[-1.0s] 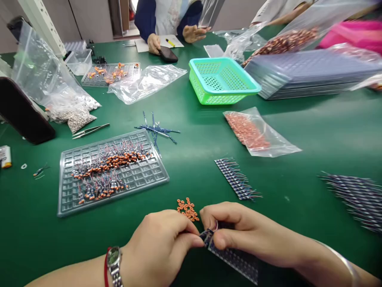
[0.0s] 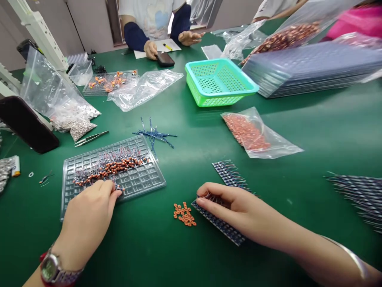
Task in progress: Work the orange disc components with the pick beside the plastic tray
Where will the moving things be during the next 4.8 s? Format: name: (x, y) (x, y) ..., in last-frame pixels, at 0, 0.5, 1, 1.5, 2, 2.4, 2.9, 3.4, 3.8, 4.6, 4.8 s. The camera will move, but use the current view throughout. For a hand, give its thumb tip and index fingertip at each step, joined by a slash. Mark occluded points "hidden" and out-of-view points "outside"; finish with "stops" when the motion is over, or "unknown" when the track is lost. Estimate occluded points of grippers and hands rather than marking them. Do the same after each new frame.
dark strip of wired components: (220, 221) (222, 225) (219, 223) (217, 227) (216, 228) (210, 215) (206, 217) (206, 254) (216, 242) (211, 203) (211, 204)
small wired component with orange disc: hidden hidden hidden hidden hidden hidden hidden (186, 240) (152, 201) hidden hidden
left hand: (115, 192)/(111, 198) (130, 203)/(122, 209) (133, 206)/(125, 210) (133, 207)/(125, 211) (134, 206)/(126, 212) (136, 208)/(128, 214) (142, 211)/(135, 220) (180, 245)/(185, 249) (146, 215)/(150, 221) (126, 196)/(121, 205) (131, 202)/(125, 209)
right hand: (195, 199)/(202, 210) (196, 205)/(209, 215) (194, 201)/(206, 213) (195, 203)/(208, 216) (195, 203)/(207, 217) (195, 205)/(209, 218) (191, 206)/(206, 219) (188, 237)/(203, 252) (195, 209)/(204, 223) (195, 195)/(203, 207) (195, 196)/(204, 209)

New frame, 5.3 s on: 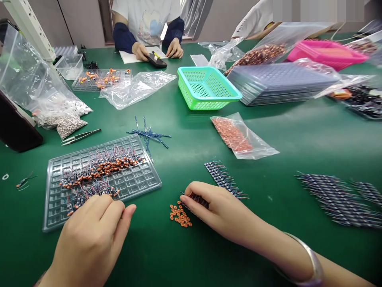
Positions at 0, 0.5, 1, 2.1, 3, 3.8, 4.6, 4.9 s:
dark strip of wired components: (199, 202) (200, 209) (199, 209) hidden (193, 249) (213, 249) (205, 213) (203, 212)
small wired component with orange disc: hidden hidden hidden hidden (175, 242) (145, 214) hidden hidden
left hand: (129, 211)/(124, 219) (130, 213)/(124, 222) (130, 212)/(124, 222) (130, 210)/(124, 223) (168, 246)/(174, 248) (131, 227)/(136, 234) (102, 203)/(96, 210) (113, 205)/(102, 215)
right hand: (184, 195)/(193, 208) (183, 194)/(194, 207) (183, 197)/(193, 208) (183, 200)/(189, 212) (176, 229)/(187, 245) (183, 211)/(186, 219) (187, 200)/(195, 211) (185, 200)/(195, 211)

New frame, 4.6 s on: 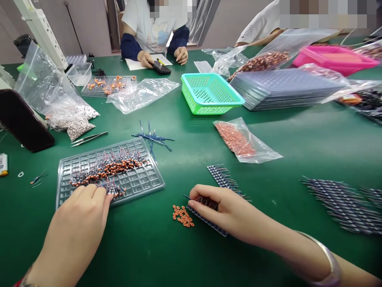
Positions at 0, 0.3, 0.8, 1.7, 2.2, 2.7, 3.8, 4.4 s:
dark strip of wired components: (207, 213) (205, 212) (204, 211) (202, 207) (201, 216) (197, 210) (215, 226) (206, 209)
left hand: (109, 199)/(104, 207) (120, 201)/(109, 211) (123, 202)/(115, 205) (124, 203)/(114, 208) (125, 204)/(117, 210) (144, 213)/(136, 223) (101, 198)/(100, 206) (102, 197)/(96, 209)
right hand: (189, 201)/(198, 211) (188, 200)/(197, 211) (188, 201)/(196, 211) (187, 202)/(196, 210) (188, 206)/(198, 220) (186, 206)/(199, 216) (197, 200)/(189, 196) (194, 201)/(196, 207)

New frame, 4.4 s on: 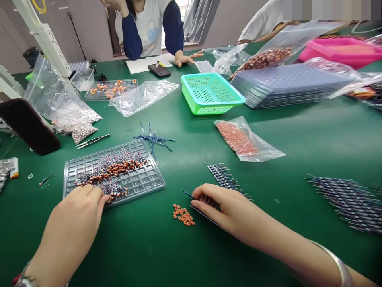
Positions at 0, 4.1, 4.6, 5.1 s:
dark strip of wired components: (206, 208) (204, 209) (203, 209) (193, 208)
right hand: (194, 199)/(197, 206) (190, 202)/(202, 214) (190, 203)/(201, 214) (189, 206)/(198, 217)

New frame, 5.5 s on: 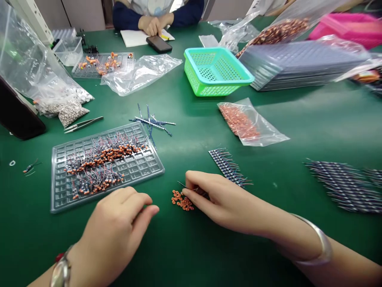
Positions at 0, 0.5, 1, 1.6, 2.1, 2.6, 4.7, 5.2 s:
dark strip of wired components: (198, 191) (200, 252) (211, 199) (204, 191) (212, 203) (210, 201) (209, 199) (202, 204)
left hand: (152, 207)/(153, 209) (177, 237)/(180, 243) (88, 187)/(89, 196) (100, 181)/(90, 195) (113, 186)/(101, 192) (117, 189)/(106, 189) (115, 187)/(107, 190) (115, 188)/(107, 192)
right hand: (185, 191)/(199, 202) (178, 239)/(182, 236) (201, 173)/(192, 174) (189, 182)/(200, 192) (193, 192)/(206, 204) (194, 195)/(205, 207) (192, 193)/(208, 206) (194, 200)/(207, 215)

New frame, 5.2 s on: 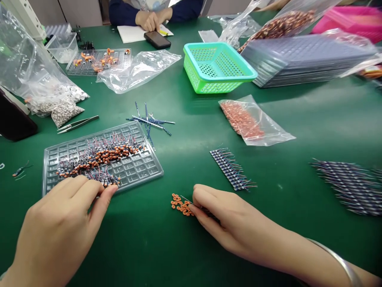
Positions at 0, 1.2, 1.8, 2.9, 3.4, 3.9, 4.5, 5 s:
dark strip of wired components: (203, 210) (211, 268) (213, 208) (210, 203) (210, 201) (210, 199) (208, 201) (207, 204)
left hand: (109, 194)/(100, 199) (183, 257)/(183, 263) (80, 193)/(80, 201) (100, 188)/(91, 192) (102, 191)/(92, 191) stops
right hand: (194, 205)/(208, 222) (191, 259)/(201, 251) (200, 181)/(202, 194) (195, 198)/(208, 212) (194, 194)/(208, 209) (194, 192)/(209, 207) (192, 194)/(206, 208) (193, 195)/(208, 210)

